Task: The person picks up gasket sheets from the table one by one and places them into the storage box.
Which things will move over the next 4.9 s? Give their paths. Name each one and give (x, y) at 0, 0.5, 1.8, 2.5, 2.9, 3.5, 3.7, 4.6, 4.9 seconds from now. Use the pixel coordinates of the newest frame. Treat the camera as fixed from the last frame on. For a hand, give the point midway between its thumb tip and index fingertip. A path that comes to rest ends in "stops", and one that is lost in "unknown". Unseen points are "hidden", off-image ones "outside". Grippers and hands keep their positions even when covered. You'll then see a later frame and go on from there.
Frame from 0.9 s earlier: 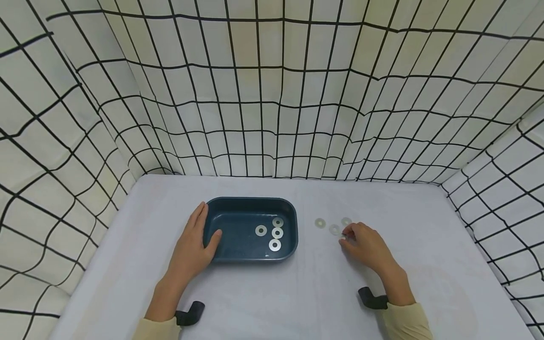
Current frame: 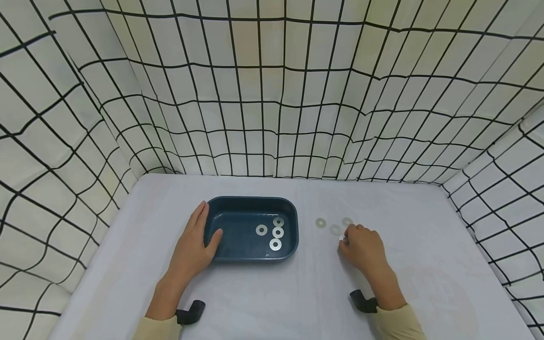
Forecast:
silver ring gasket: (346, 239) (345, 243) (343, 239) (332, 234) (323, 232) (313, 226) (308, 225) (279, 224) (270, 225)
right hand: (335, 240) (336, 244) (331, 240) (321, 236) (312, 234) (301, 227) (297, 225) (268, 225) (260, 225)

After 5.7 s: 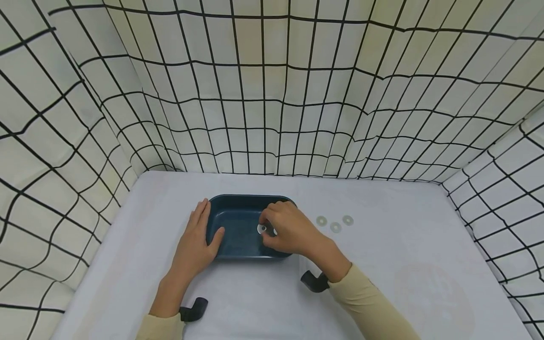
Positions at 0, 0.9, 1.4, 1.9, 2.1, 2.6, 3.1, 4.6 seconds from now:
silver ring gasket: (264, 229) (260, 249) stops
right hand: (253, 229) (285, 219) (307, 220) (319, 224) (319, 225) (323, 227) (323, 229) (324, 233)

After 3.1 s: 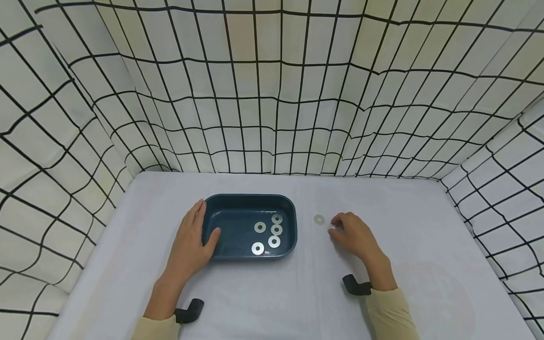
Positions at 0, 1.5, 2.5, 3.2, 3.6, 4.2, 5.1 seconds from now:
silver ring gasket: (334, 227) (334, 231) (321, 222) (304, 212) (287, 209) (267, 214) (260, 227)
right hand: (321, 227) (322, 232) (309, 222) (291, 213) (276, 210) (256, 215) (260, 216)

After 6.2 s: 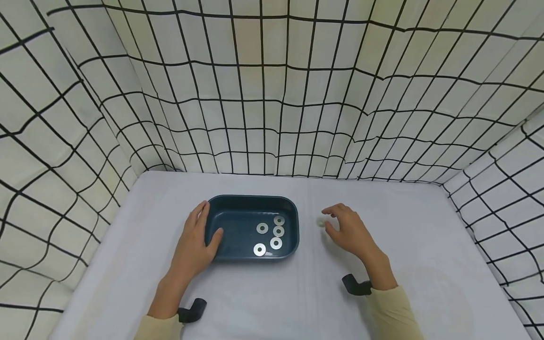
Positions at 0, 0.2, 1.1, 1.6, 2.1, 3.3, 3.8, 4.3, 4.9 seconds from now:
silver ring gasket: (321, 222) (321, 222) (321, 222) (321, 222) hidden (319, 226) (311, 218) (297, 215) (283, 210)
right hand: (313, 217) (312, 220) (312, 221) (313, 223) (317, 231) (308, 228) (299, 219) (286, 216) (272, 212)

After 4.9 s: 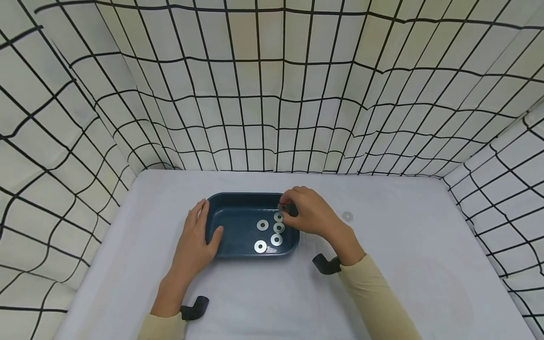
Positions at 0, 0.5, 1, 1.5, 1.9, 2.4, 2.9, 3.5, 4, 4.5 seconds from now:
silver ring gasket: (283, 207) (275, 205) (268, 206) (267, 206) (269, 222) stops
right hand: (272, 209) (265, 208) (258, 208) (257, 208) (258, 205) (290, 202) (324, 203) (335, 216) stops

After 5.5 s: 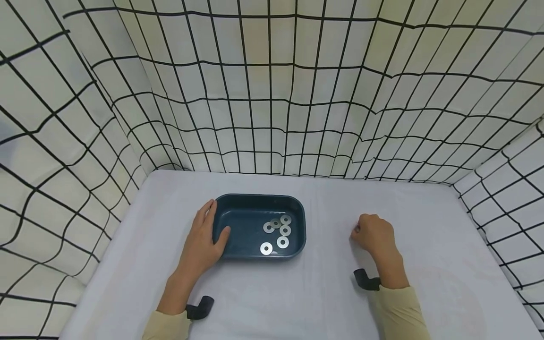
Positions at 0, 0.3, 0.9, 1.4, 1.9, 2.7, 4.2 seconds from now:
silver ring gasket: (357, 228) (358, 228) (351, 227) (344, 226) (336, 223) (322, 221) hidden
right hand: (348, 232) (347, 234) (340, 228) (334, 228) (326, 225) (310, 223) unknown

